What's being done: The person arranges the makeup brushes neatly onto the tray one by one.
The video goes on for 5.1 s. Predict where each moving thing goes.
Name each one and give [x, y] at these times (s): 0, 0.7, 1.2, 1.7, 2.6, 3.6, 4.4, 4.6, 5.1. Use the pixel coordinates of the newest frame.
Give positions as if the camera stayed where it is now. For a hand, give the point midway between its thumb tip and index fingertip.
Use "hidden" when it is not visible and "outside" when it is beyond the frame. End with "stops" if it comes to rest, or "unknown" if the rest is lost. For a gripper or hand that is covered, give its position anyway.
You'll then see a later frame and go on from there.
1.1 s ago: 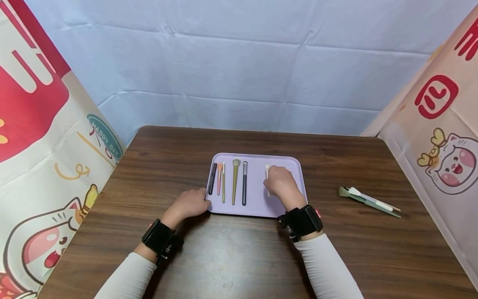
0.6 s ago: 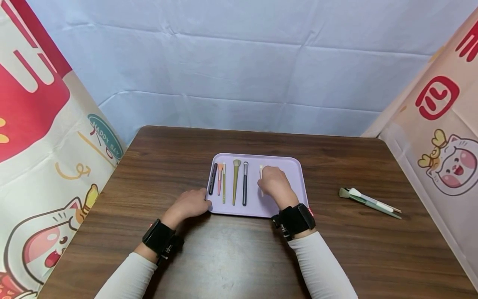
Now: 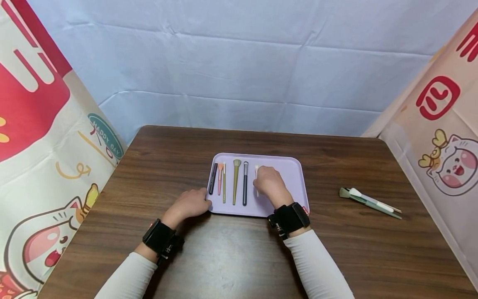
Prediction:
right hand: [264, 184] [263, 184] [262, 185] [261, 185] [262, 184] [277, 175] [297, 175] [302, 176] [317, 181]

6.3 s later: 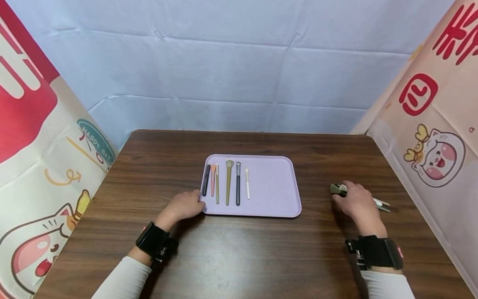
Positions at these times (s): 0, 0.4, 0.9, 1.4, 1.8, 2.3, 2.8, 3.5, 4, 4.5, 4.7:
large green makeup brush: [359, 199] [359, 199] [359, 199] [359, 199] [357, 203] [356, 204] [353, 202] [345, 199] [337, 197] [327, 194] [321, 192]
right hand: [346, 190] [353, 195] [357, 198] [361, 200] [361, 203] [362, 201] [359, 199] [349, 195] [341, 192] [331, 186] [326, 185]

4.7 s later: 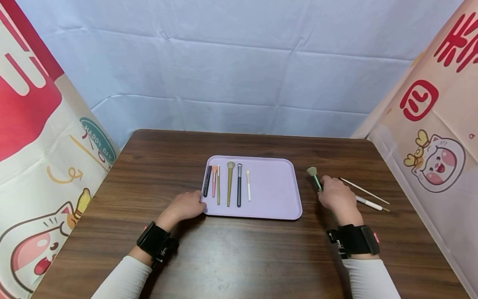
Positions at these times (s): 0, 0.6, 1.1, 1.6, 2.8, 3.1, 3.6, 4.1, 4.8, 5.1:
large green makeup brush: [322, 194] [307, 190] [295, 185] [286, 184] [266, 185] [263, 185] stops
right hand: [327, 188] [312, 184] [300, 180] [291, 181] [273, 182] [270, 182] [268, 182] stops

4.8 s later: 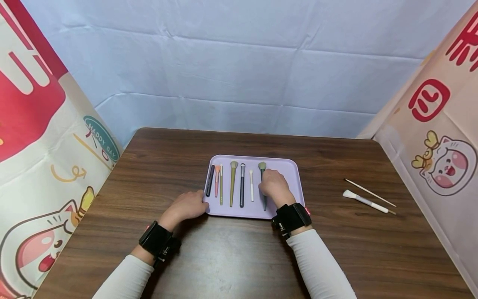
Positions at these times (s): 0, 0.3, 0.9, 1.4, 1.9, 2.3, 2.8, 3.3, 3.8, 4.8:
right hand: [270, 184] [271, 185] [271, 186] [278, 182] [289, 180] [300, 180] [315, 187] [331, 192] [350, 197] [367, 199]

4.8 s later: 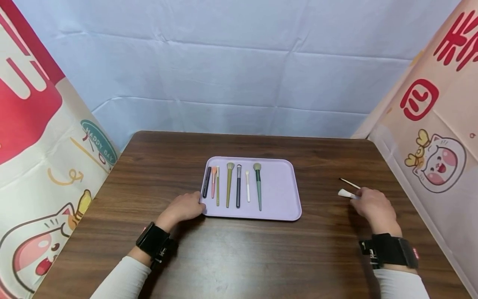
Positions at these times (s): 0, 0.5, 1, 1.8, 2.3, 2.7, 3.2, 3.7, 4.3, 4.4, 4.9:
wide white makeup brush: [360, 199] [360, 200] [360, 200] [358, 197] [353, 196] [346, 194] [336, 194] [321, 189] [306, 185] [302, 184] [291, 182]
right hand: [362, 198] [365, 199] [366, 199] [364, 196] [360, 195] [353, 193] [341, 194] [326, 191] [310, 186] [308, 185] [296, 183]

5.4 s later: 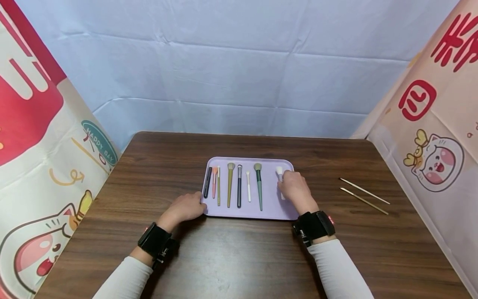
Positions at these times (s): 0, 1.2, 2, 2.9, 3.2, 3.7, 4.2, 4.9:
right hand: [288, 183] [281, 186] [279, 188] [283, 178] [288, 176] [298, 178] [307, 181] [324, 186]

